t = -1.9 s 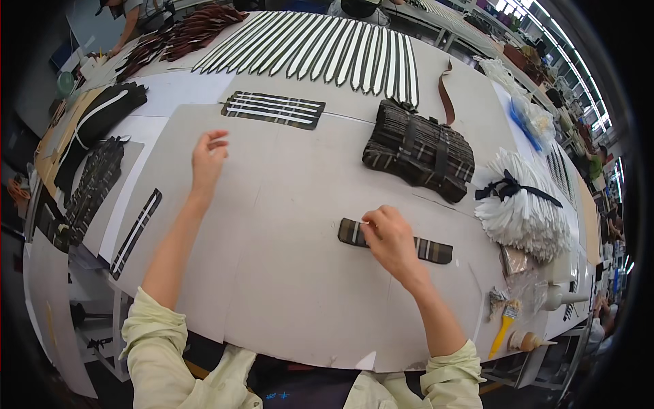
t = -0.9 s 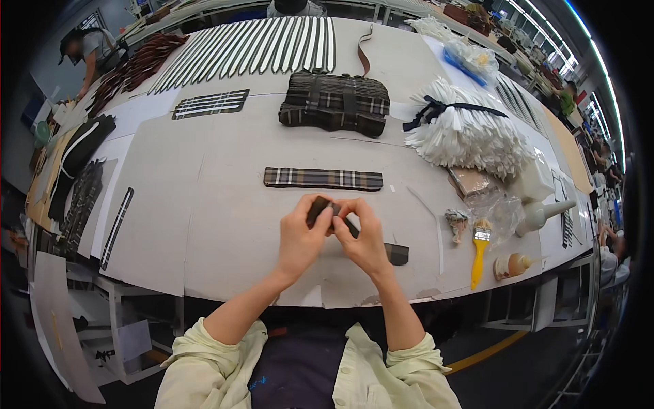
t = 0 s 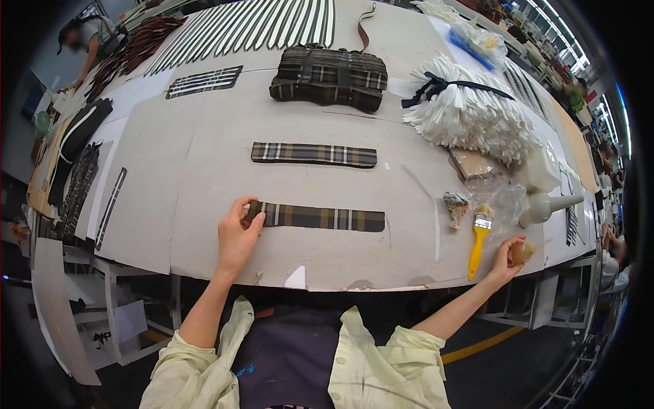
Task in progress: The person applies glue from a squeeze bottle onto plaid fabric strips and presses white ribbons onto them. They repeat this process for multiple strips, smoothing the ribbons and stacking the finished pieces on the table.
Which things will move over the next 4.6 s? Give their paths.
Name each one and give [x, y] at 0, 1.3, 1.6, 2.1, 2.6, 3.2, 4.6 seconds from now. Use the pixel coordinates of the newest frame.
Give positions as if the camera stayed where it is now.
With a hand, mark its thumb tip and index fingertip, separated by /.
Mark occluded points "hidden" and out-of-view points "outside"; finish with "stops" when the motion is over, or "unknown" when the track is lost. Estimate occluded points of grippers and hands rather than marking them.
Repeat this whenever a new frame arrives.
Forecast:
amber glue squeeze bottle: [521, 253] [280, 252] [276, 259] [307, 267] [350, 272] [397, 270] [519, 262]
left hand: [262, 215]/[256, 201] [252, 237]/[253, 222] [251, 237]/[252, 222] [249, 236]/[252, 221] [247, 236]/[249, 222] [244, 235]/[247, 221] [328, 247]/[333, 244]
right hand: [526, 263]/[522, 240] [266, 271]/[293, 236] [264, 281]/[290, 247] [282, 287]/[319, 257] [324, 280]/[366, 265] [381, 274]/[399, 272] [425, 213]/[429, 215]

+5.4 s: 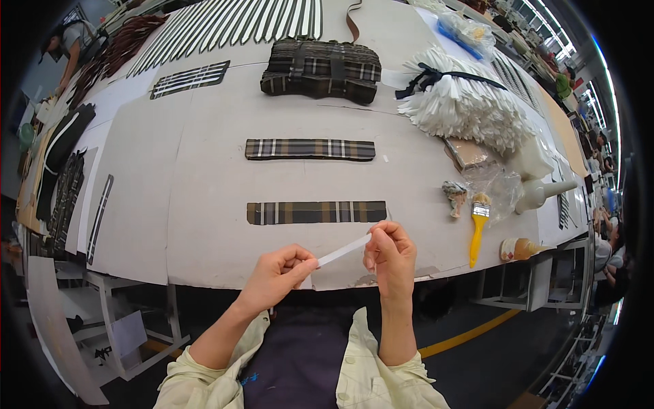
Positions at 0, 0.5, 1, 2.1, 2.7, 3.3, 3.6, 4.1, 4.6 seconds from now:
thin white ribbon: [343, 251] [318, 250] [318, 217] [317, 215] [316, 215] [319, 210] [312, 210] stops
left hand: [313, 261]/[315, 267] [278, 256]/[279, 257] [251, 216]/[251, 219] [254, 215]/[251, 217] [253, 214]/[250, 217] [278, 224]/[286, 206] [298, 234]/[310, 213] [283, 236]/[295, 216] [241, 223]/[233, 218]
right hand: [381, 228]/[372, 228] [378, 236]/[371, 232] [385, 215]/[385, 216] [381, 213]/[384, 214] [380, 214]/[382, 213] [374, 225]/[371, 207] [359, 233]/[352, 213] [375, 228]/[366, 207] [381, 201]/[382, 196]

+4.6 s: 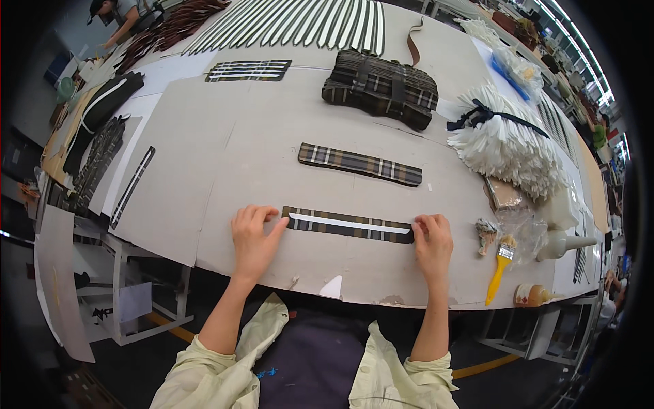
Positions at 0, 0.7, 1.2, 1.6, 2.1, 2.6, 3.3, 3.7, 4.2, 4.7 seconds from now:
olive plaid fabric strip: [349, 226] [309, 190] [241, 97] [246, 87] [248, 88] [247, 88] [244, 82] stops
gray-brown plaid fabric strip: [362, 164] [362, 164] [362, 164] [362, 164] [362, 164] [362, 164] [362, 167] [367, 165] [423, 158] [397, 232]
thin white ribbon: [349, 224] [311, 189] [242, 97] [247, 87] [249, 87] [247, 87] [244, 80] stops
left hand: [281, 222]/[275, 215] [246, 184]/[241, 181] [199, 104]/[194, 103] [207, 88]/[201, 84] [208, 88]/[202, 83] [201, 90]/[197, 84] [197, 313]/[242, 283] outside/[337, 387] [314, 163]/[319, 158] [374, 217]/[372, 196]
right hand: [418, 227]/[420, 222] [387, 189]/[393, 188] [292, 88]/[296, 86] [288, 80]/[291, 78] [289, 81]/[292, 79] [287, 93]/[283, 91] [331, 163]/[335, 159] [331, 159]/[332, 156] [447, 161]/[441, 151] [377, 227]/[380, 221]

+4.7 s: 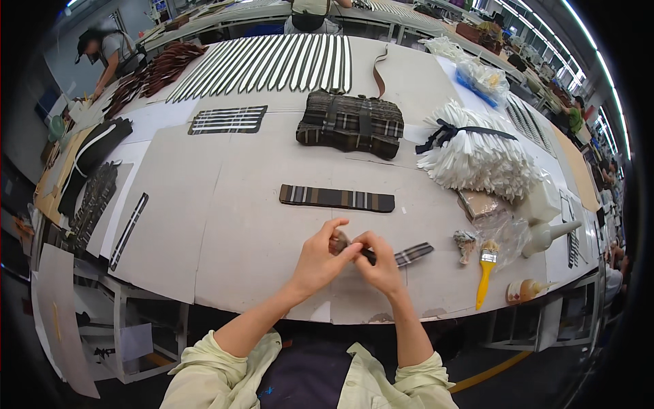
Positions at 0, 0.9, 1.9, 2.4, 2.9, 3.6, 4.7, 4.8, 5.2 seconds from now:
gray-brown plaid fabric strip: [376, 256] [343, 257] [336, 256] stops
amber glue squeeze bottle: [523, 291] [523, 291] [389, 285] [324, 289] [312, 297] [357, 308] [511, 284] [575, 298] [531, 284]
left hand: [351, 244]/[348, 226] [284, 250]/[287, 232] [269, 271]/[270, 265] [279, 277]/[279, 261] [279, 278]/[279, 261] [274, 276]/[276, 261] [271, 275]/[272, 261] [272, 274]/[274, 260] [264, 265]/[269, 254]
right hand: [356, 254]/[358, 247] [525, 303]/[520, 271] [369, 298]/[403, 262] [306, 299]/[337, 268] [295, 313]/[324, 281] [335, 312]/[370, 296] [508, 293]/[515, 287] [572, 300]/[588, 294] [537, 287]/[536, 273]

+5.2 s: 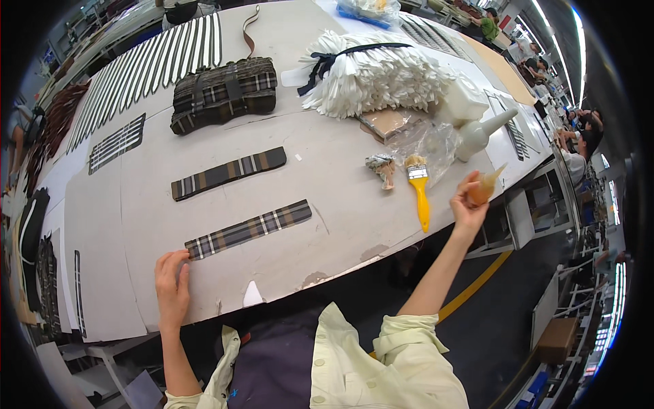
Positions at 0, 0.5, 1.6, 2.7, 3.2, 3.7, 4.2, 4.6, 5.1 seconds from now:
thin white ribbon: hidden hidden hidden hidden [369, 110] [351, 173] [320, 207] [318, 212] [276, 239]
thin white ribbon: hidden hidden hidden hidden [373, 111] [354, 173] [327, 209] [353, 233] [345, 178]
left hand: [185, 268]/[185, 256] [173, 269]/[170, 258] [188, 280]/[187, 276] [188, 281]/[187, 277] [186, 280]/[185, 277] [342, 203]/[342, 197] [335, 215]/[334, 216] [317, 225]/[317, 224] [281, 250]/[283, 249]
right hand: [490, 191]/[484, 176] [464, 164]/[449, 151] [378, 123]/[380, 122] [351, 73]/[362, 76] [382, 92]/[378, 95] [360, 201]/[360, 198] [346, 215]/[346, 209] [358, 189]/[358, 183] [278, 225]/[272, 226]

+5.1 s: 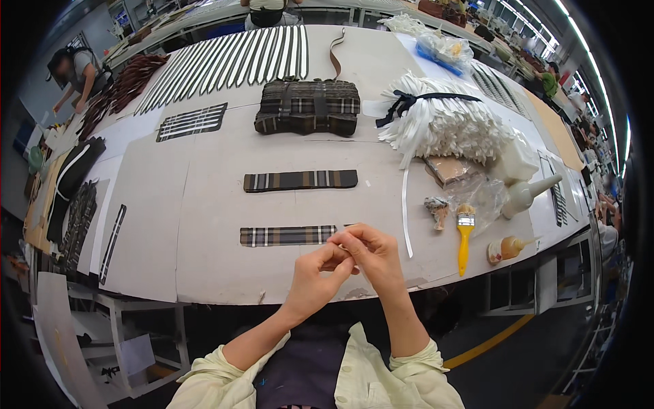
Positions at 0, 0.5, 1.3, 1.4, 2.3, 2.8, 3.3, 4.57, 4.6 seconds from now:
thin white ribbon: [340, 248] [293, 251] [304, 238] stops
left hand: [342, 259]/[343, 259] [258, 241]/[262, 243] [249, 240]/[246, 241] [248, 240]/[246, 241] [249, 239]/[246, 240] [251, 238]/[248, 239] [248, 236]/[244, 236] [337, 257]/[346, 235] [337, 257]/[346, 235]
right hand: [347, 237]/[340, 237] [335, 264]/[333, 268] [364, 235]/[366, 236] [363, 235]/[365, 236] [362, 234]/[364, 235] [363, 235]/[365, 234] [360, 233]/[364, 234] [361, 231]/[365, 230] [365, 230]/[368, 228]

